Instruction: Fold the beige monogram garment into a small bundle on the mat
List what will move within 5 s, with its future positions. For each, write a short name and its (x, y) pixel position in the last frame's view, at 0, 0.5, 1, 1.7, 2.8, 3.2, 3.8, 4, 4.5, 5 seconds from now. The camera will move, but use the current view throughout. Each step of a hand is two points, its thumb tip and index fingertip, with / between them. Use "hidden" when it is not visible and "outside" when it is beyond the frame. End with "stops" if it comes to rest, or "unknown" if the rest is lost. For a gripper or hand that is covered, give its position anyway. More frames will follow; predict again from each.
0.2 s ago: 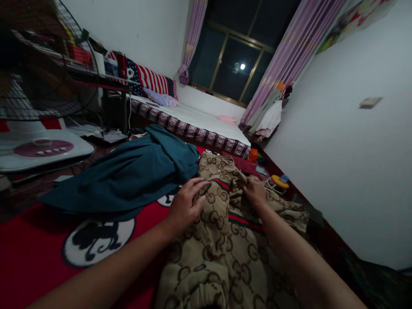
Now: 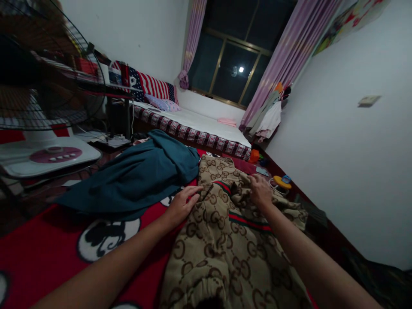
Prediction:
beige monogram garment: (225, 227) (227, 233) (228, 233) (226, 218) (220, 223) (229, 230) (229, 230) (230, 227) (235, 228) (230, 230)
left hand: (199, 194)/(204, 189) (202, 192)/(207, 190) (224, 199)/(222, 186) (211, 186)/(207, 181) (210, 193)/(205, 181) (210, 195)/(206, 184) (218, 200)/(217, 188) (218, 200)/(217, 188) (218, 200)/(217, 189) (215, 198)/(216, 187)
right hand: (254, 188)/(246, 178) (236, 221)/(223, 216) (239, 227)/(227, 226) (245, 193)/(242, 194) (209, 166)/(210, 158) (220, 208)/(212, 200) (267, 206)/(263, 198) (267, 202)/(271, 194) (301, 183)/(295, 184) (266, 209)/(265, 207)

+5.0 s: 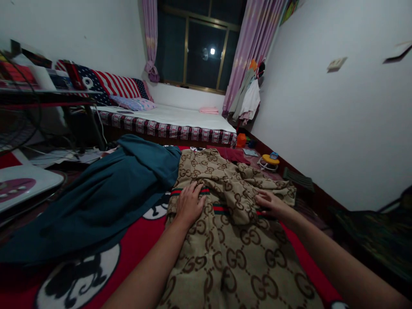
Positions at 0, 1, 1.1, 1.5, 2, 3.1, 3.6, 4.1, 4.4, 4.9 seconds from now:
left hand: (204, 196)/(203, 184) (197, 179)/(198, 176) (194, 173)/(196, 174) (198, 159)/(195, 166) unknown

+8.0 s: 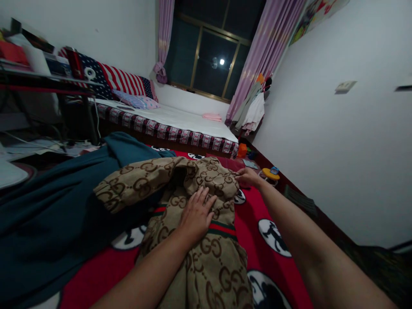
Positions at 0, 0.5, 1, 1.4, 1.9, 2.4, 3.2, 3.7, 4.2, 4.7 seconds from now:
beige monogram garment: (200, 232) (199, 235) (191, 255) (180, 266) hidden hidden (197, 299) (198, 257) (200, 236) (198, 228)
left hand: (211, 212)/(216, 197) (207, 207)/(206, 198) (198, 214)/(205, 206) (100, 191)/(95, 204) unknown
right hand: (235, 179)/(236, 181) (221, 186)/(219, 175) (203, 208)/(204, 192) (194, 219)/(201, 199) (190, 226)/(193, 206) (236, 203)/(219, 200) (222, 216)/(217, 212) (228, 199)/(226, 192) (225, 183)/(227, 180) (221, 178)/(221, 177)

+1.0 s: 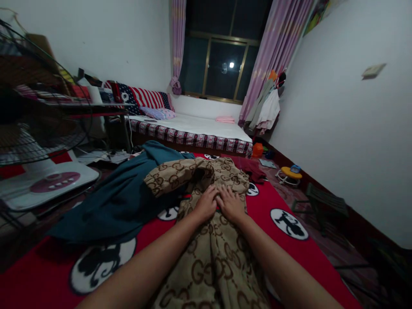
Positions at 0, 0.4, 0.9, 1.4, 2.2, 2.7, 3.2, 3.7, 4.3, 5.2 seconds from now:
beige monogram garment: (212, 230) (205, 232) hidden hidden (218, 238) (218, 226) (219, 215) (216, 211) (214, 234) (214, 234)
left hand: (216, 200)/(222, 194) (153, 178)/(150, 187) unknown
right hand: (220, 196)/(220, 184) (213, 203)/(218, 189) (210, 208)/(212, 194) (246, 189)/(232, 188) (235, 197)/(230, 196) (240, 187)/(238, 182) (238, 176)/(239, 174) (235, 173)/(234, 172) (218, 193)/(217, 183) (271, 260)/(247, 245)

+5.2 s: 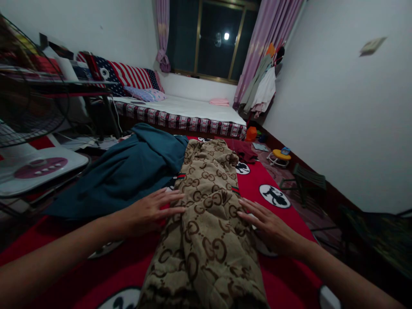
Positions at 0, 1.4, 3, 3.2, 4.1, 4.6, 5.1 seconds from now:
beige monogram garment: (207, 215) (207, 215) hidden (217, 147) (209, 194) (205, 193) (205, 193)
left hand: (162, 219)/(187, 212) (167, 212)/(191, 213) unknown
right hand: (257, 225)/(237, 214) (258, 251)/(231, 234) unknown

